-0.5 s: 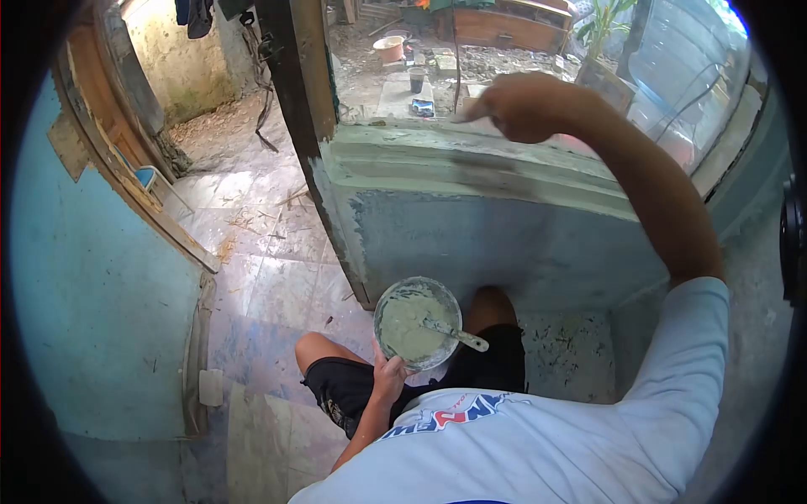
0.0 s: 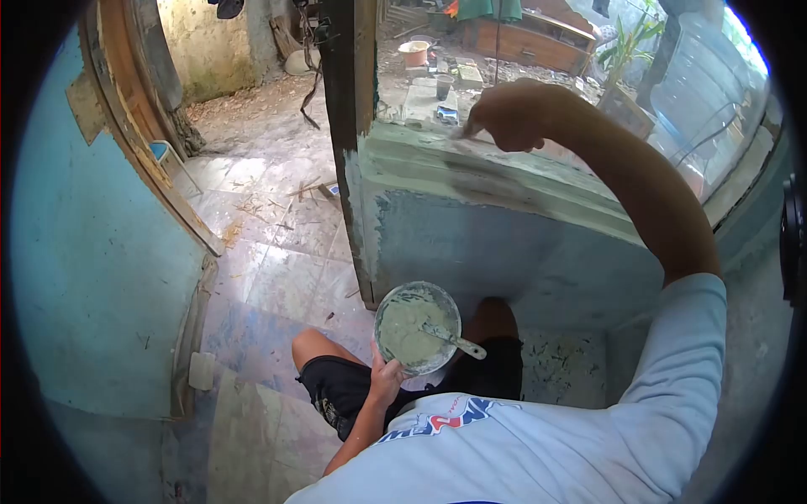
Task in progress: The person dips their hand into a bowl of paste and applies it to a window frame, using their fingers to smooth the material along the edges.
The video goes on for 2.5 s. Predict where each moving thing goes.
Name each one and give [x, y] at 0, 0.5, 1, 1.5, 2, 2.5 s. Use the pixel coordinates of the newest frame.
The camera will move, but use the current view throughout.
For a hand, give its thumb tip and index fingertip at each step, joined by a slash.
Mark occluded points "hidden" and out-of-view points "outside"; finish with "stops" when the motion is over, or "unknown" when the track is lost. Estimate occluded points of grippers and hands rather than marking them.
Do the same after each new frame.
right hand: [510, 127]/[461, 129] [538, 140]/[489, 139] [519, 133]/[465, 132] [484, 127]/[425, 124] [444, 125]/[395, 118] [454, 132]/[408, 128]

